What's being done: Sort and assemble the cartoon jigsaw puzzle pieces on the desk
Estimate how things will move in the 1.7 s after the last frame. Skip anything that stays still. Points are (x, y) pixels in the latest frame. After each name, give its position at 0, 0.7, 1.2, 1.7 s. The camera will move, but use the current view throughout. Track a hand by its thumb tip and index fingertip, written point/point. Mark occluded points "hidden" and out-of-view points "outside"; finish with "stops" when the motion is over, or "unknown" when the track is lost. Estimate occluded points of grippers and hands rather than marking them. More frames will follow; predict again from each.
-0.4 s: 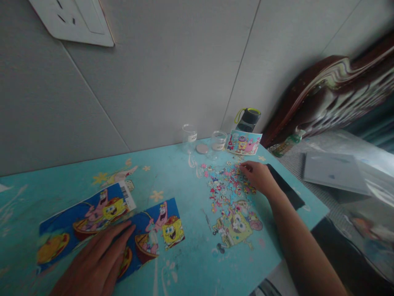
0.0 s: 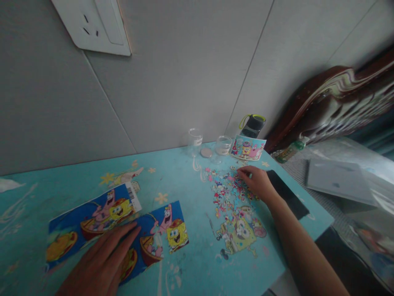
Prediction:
left hand: (118, 258)/(138, 232) (119, 251)/(141, 228) (116, 251)/(141, 228) (123, 250)/(142, 229)
right hand: (239, 173)/(237, 173) (222, 197)/(221, 195) (214, 195)/(212, 194) (217, 188)/(212, 186)

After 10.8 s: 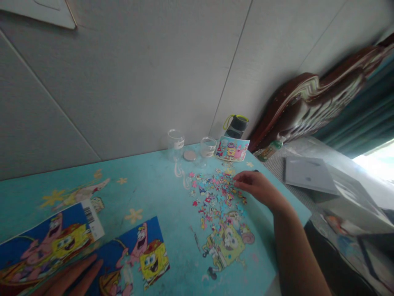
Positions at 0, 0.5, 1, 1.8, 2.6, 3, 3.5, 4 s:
small multicolored puzzle piece: hidden (242, 194) (240, 196) (171, 204) (175, 202) stops
right hand: (237, 184)/(236, 184) (245, 202)/(243, 194) (240, 200)/(242, 198) (175, 210)/(171, 206) (199, 188)/(199, 190) (217, 183)/(219, 183) (216, 183)/(223, 184) (166, 227)/(165, 220)

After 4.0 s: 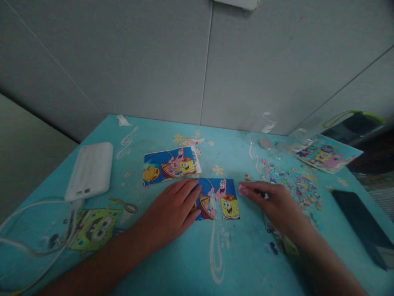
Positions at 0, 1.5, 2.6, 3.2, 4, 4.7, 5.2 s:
pink puzzle piece: (241, 187) (221, 201) (218, 205) (219, 205) (219, 205) (231, 197) (241, 195)
right hand: (247, 189)/(242, 185) (225, 208)/(220, 207) (222, 210)/(213, 202) (222, 210)/(214, 200) (223, 209)/(216, 201) (245, 206)/(240, 205) (251, 194)/(244, 195)

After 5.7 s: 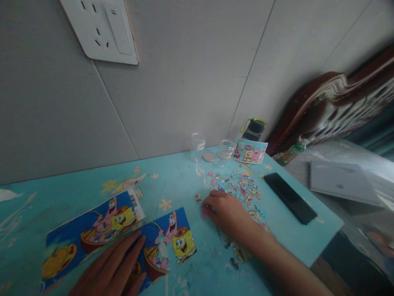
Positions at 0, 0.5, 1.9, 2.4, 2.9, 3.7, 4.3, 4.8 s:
small dark patterned puzzle piece: hidden hidden hidden hidden hidden (230, 180) (209, 190) (201, 195)
right hand: (208, 207)/(205, 210) (235, 179)/(233, 182) (231, 182)/(231, 184) (231, 183)/(230, 184) (232, 181)/(231, 182) (231, 181)/(232, 183) (212, 192)/(210, 191) (207, 198)/(202, 199)

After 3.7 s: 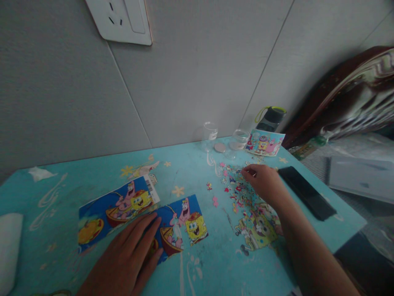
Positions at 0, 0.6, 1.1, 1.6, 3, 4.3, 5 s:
small dark patterned puzzle piece: (243, 171) (220, 179) (213, 184) hidden (201, 229) (200, 228) (202, 225)
right hand: (244, 172)/(244, 174) (224, 182)/(221, 180) (218, 188)/(213, 188) (222, 216)/(221, 227) (210, 233)/(214, 236) (210, 233)/(213, 235) (211, 229)/(213, 232)

